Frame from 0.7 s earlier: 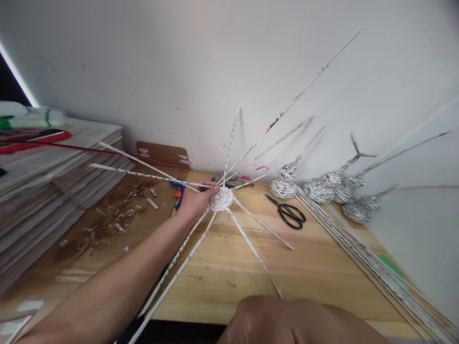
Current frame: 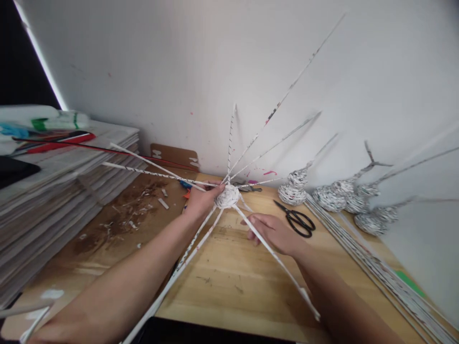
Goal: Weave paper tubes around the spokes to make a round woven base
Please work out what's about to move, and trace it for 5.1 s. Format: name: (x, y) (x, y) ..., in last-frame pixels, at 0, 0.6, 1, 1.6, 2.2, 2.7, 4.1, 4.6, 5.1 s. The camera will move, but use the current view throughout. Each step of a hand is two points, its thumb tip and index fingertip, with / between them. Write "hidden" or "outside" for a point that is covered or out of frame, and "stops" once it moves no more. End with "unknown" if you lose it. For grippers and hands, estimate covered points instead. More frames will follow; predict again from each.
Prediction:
round woven paper base with spokes: (228, 197) (238, 211) (242, 216) (243, 218) (244, 218) (243, 220) (240, 215) (238, 211) (241, 217)
left hand: (228, 186)/(223, 185) (239, 200)/(237, 197) (241, 204)/(240, 201) (243, 204)/(242, 202) (241, 204)/(243, 203) (243, 206)/(244, 204) (242, 199)/(239, 200) (238, 195)/(236, 195) (243, 201)/(243, 200)
right hand: (249, 218)/(243, 222) (246, 201)/(243, 195) (248, 201)/(248, 198) (246, 204)/(249, 203) (248, 201)/(249, 203) (245, 203)/(246, 204) (253, 200)/(255, 199) (250, 202)/(252, 201) (251, 201)/(250, 204)

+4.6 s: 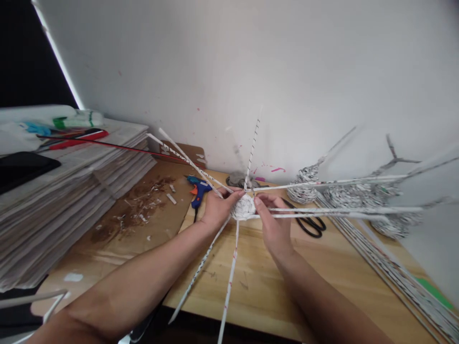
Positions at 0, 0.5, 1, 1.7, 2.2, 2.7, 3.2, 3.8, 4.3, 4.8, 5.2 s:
round woven paper base with spokes: (244, 207) (247, 213) (247, 213) (250, 213) (253, 214) (245, 215) (245, 215) (242, 208) (249, 208) (247, 216) (250, 218)
left hand: (244, 192)/(242, 191) (249, 198)/(249, 197) (249, 196)/(248, 197) (249, 194)/(250, 192) (252, 206)/(249, 197) (246, 202)/(243, 195) (248, 202)/(245, 195) (245, 194)/(239, 191) (248, 196)/(242, 196) (247, 204)/(245, 198) (251, 205)/(247, 200)
right hand: (257, 199)/(259, 198) (258, 198)/(256, 201) (257, 199)/(257, 198) (257, 198)/(256, 197) (255, 197)/(254, 200) (246, 199)/(245, 203) (247, 199)/(245, 202) (244, 202)/(245, 204) (251, 196)/(249, 201) (249, 200)/(246, 199) (250, 199)/(251, 200)

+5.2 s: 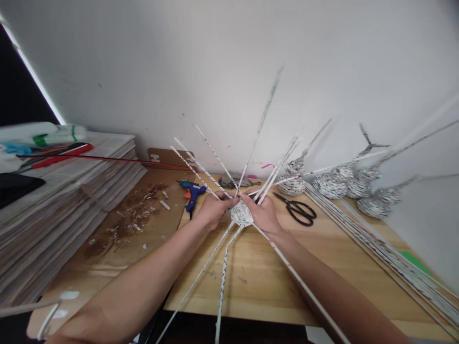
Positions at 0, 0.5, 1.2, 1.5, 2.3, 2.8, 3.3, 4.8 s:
right hand: (241, 196)/(243, 197) (248, 190)/(252, 202) (242, 196)/(241, 201) (247, 198)/(245, 198) (245, 194)/(244, 201) (244, 197)/(246, 202) (249, 196)/(246, 200) (244, 199)/(243, 196)

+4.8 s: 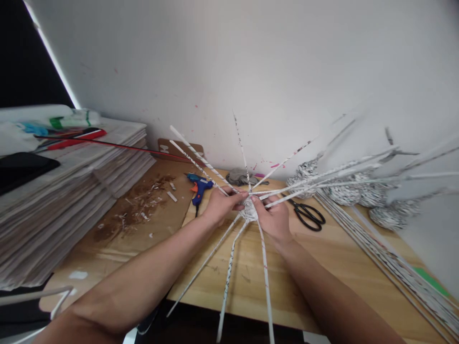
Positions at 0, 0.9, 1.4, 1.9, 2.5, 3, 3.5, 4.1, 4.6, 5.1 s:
round woven paper base with spokes: (250, 208) (251, 210) (251, 209) (252, 209) (252, 210) (250, 210) (252, 210) (269, 207) (253, 219) (251, 216)
left hand: (250, 193)/(245, 194) (253, 196)/(249, 194) (251, 190)/(247, 196) (250, 198)/(248, 197) (254, 196)/(247, 198) (252, 195)/(247, 197) (253, 195)/(250, 196) (254, 197)/(252, 189) (256, 203)/(249, 197) (252, 197)/(246, 201)
right hand: (253, 197)/(252, 195) (253, 196)/(251, 192) (256, 194)/(253, 198) (255, 195)/(252, 199) (257, 195)/(255, 197) (254, 196)/(252, 195) (256, 194)/(256, 195) (267, 190)/(268, 192) (250, 201)/(250, 203) (251, 197)/(251, 197)

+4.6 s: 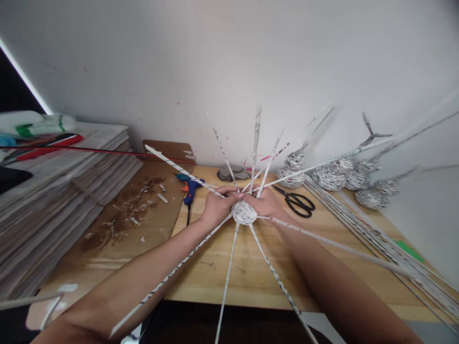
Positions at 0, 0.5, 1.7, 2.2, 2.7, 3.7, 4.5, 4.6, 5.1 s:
right hand: (241, 195)/(241, 197) (241, 190)/(242, 191) (240, 195)/(239, 195) (242, 192)/(243, 194) (240, 192)/(244, 190) (250, 183)/(258, 197) (247, 186)/(248, 187) (246, 186)/(247, 188) (247, 186)/(246, 191)

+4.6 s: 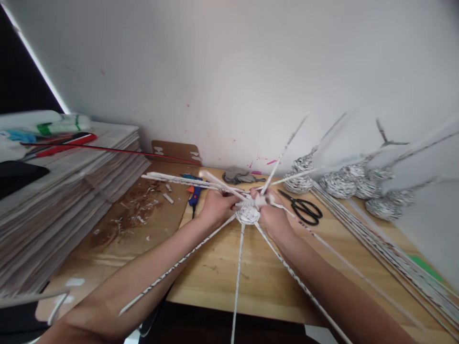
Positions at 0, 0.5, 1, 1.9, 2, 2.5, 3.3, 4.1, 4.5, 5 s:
left hand: (246, 196)/(244, 196) (246, 194)/(242, 196) (245, 197)/(242, 195) (244, 196)/(241, 193) (244, 197)/(241, 193) (244, 194)/(240, 191) (245, 198)/(245, 189) (243, 201)/(241, 194) (247, 208)/(243, 196) (247, 202)/(237, 200)
right hand: (252, 190)/(253, 192) (253, 190)/(252, 195) (257, 190)/(255, 195) (247, 198)/(244, 201) (247, 197)/(243, 198) (249, 196)/(248, 189) (251, 192)/(249, 196) (247, 198)/(245, 202) (246, 199)/(246, 202) (250, 198)/(248, 199)

